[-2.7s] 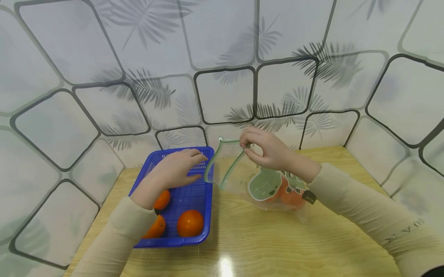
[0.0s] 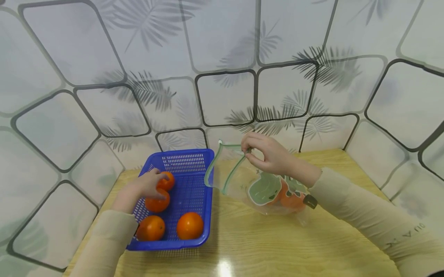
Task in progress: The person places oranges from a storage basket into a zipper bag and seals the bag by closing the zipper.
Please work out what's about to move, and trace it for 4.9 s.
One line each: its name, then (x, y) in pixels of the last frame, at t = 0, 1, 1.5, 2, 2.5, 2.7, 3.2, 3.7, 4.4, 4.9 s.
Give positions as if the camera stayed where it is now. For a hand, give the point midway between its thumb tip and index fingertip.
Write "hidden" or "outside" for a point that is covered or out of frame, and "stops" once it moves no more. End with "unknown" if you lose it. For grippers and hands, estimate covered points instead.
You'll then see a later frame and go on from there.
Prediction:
orange: (157, 201) (160, 200) (159, 200) (161, 200) (163, 196) (163, 195) (165, 191) (169, 185) (175, 180) (183, 176)
left hand: (167, 190) (165, 201) (164, 200) (165, 200) (167, 197) (168, 196) (170, 193) (174, 186) (180, 180) (188, 177)

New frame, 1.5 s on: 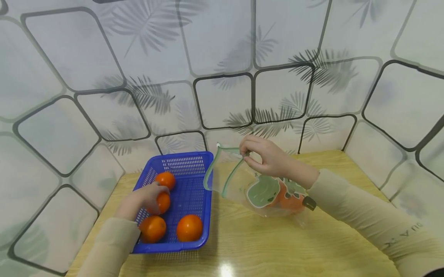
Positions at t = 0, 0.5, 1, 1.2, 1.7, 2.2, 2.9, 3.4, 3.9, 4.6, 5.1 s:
orange: (159, 202) (160, 202) (162, 198) (163, 197) (165, 193) (168, 187) (174, 182) (182, 178) (190, 174) (205, 171) (214, 170)
left hand: (164, 203) (165, 203) (167, 199) (167, 198) (169, 195) (174, 189) (180, 182) (187, 179) (195, 178) (209, 175) (218, 174)

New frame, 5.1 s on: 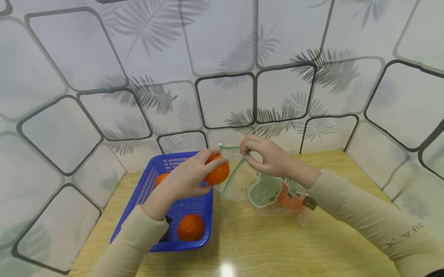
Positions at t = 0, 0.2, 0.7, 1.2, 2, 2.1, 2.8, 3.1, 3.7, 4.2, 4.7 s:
orange: (216, 170) (216, 170) (216, 174) (217, 175) (250, 195) stops
left hand: (219, 173) (220, 173) (221, 176) (222, 177) (219, 177) (218, 177) (210, 176) (206, 176) (198, 175) (188, 173) (180, 174)

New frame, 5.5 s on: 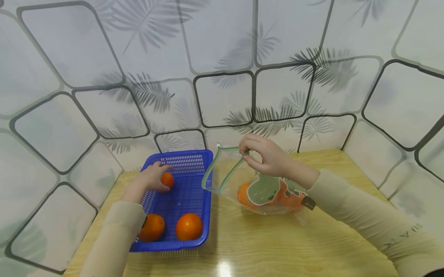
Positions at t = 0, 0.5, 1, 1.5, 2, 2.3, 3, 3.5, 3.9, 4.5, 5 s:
orange: (164, 182) (165, 181) (165, 181) (165, 182) (164, 185) (165, 184) (173, 173) (183, 167) (194, 164) (210, 164) (219, 167)
left hand: (171, 179) (169, 180) (167, 181) (166, 182) (166, 184) (167, 184) (178, 174) (186, 168) (196, 167) (213, 169) (223, 171)

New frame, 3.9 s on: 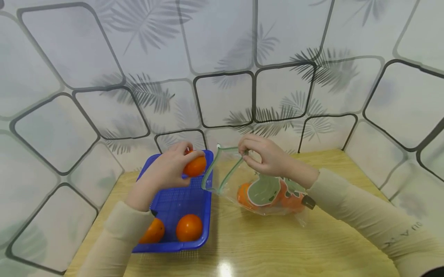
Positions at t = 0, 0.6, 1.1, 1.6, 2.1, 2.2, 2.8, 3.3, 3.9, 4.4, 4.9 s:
orange: (194, 165) (211, 165) (219, 168) (220, 172) (222, 174) (222, 174) (229, 184) stops
left hand: (196, 167) (214, 169) (223, 171) (224, 174) (225, 176) (225, 176) (223, 175) (215, 175) (198, 182) (187, 191) (186, 203)

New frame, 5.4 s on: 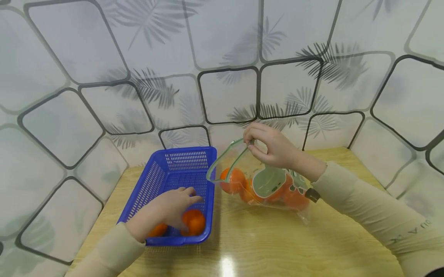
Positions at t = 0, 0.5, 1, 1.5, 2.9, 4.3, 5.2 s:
orange: (193, 223) (193, 223) (193, 223) (190, 217) (194, 189) (225, 161) (235, 164)
left hand: (196, 215) (195, 223) (192, 224) (192, 217) (197, 190) (227, 163) (232, 160)

